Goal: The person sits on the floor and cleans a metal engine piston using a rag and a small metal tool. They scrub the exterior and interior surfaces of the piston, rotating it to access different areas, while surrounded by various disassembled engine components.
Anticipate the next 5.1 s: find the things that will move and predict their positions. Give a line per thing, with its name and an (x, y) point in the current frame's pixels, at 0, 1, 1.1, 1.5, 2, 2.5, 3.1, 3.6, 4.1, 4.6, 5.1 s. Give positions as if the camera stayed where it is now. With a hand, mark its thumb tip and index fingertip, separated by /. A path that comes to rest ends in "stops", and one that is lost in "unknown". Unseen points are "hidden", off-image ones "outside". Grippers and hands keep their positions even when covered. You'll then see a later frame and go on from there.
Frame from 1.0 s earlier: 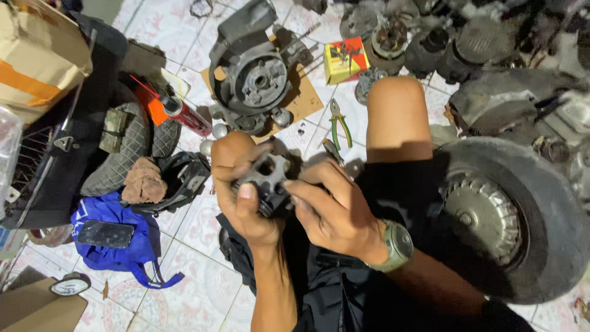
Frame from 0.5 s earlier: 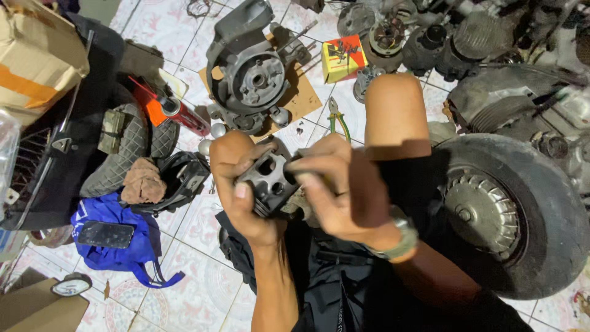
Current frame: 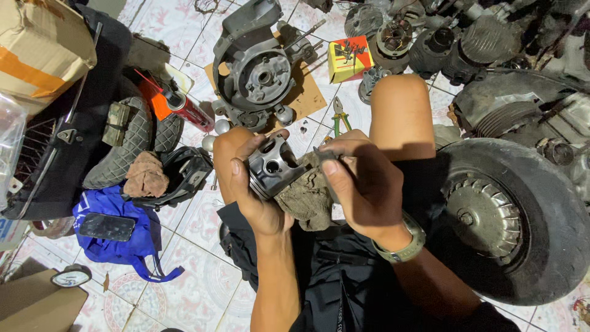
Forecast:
metal engine piston: (274, 168) (274, 165) (274, 160) (273, 156) (269, 166) (271, 162) (268, 165) (270, 166) (267, 166) (270, 155) (275, 155)
dirty grey-brown rag: (308, 196) (322, 154) (302, 192) (298, 187) (296, 190) (294, 193) (293, 193) (293, 193) (301, 145) (310, 182) (314, 180)
small flat dark scrubbing tool: (325, 162) (293, 146) (290, 145) (288, 142) hidden hidden hidden (291, 150) (279, 163) (329, 120) (327, 132)
left hand: (234, 165)/(261, 144) (251, 162)/(266, 148) (249, 164)/(263, 149) (250, 165)/(260, 146) (249, 171)/(256, 148) (248, 170)/(258, 148) (242, 170)/(258, 151) (247, 176)/(253, 150) (245, 178)/(251, 151) (233, 153)/(263, 121) (263, 153)/(276, 121)
right hand: (330, 163)/(326, 153) (293, 182)/(286, 176) (298, 175)/(291, 167) (292, 166)/(285, 169) (289, 176)/(281, 173) (288, 175)/(281, 173) (292, 177)/(284, 178) (293, 168)/(286, 165) (293, 167)/(279, 167) (332, 132)/(325, 122) (332, 144)/(328, 132)

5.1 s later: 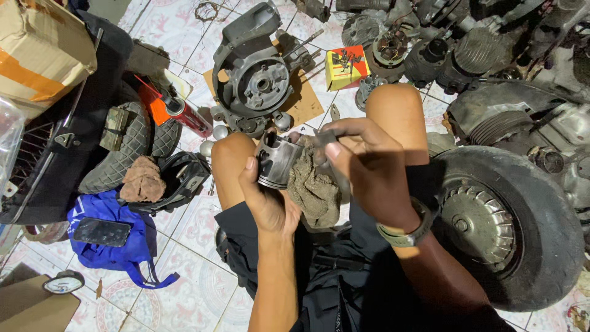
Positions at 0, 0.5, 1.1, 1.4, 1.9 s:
dirty grey-brown rag: (313, 186) (306, 189) (306, 196) (301, 208) (306, 210)
small flat dark scrubbing tool: (326, 139) (326, 147) (310, 142) (275, 171) hidden
left hand: (263, 160)/(276, 128) (263, 157)/(284, 132) (266, 160)/(266, 134) (265, 163)/(269, 141) (263, 166)/(268, 144)
right hand: (331, 152)/(327, 139) (329, 137)/(323, 138) (316, 153)/(311, 135) (299, 181)/(288, 166) (298, 194)/(285, 180)

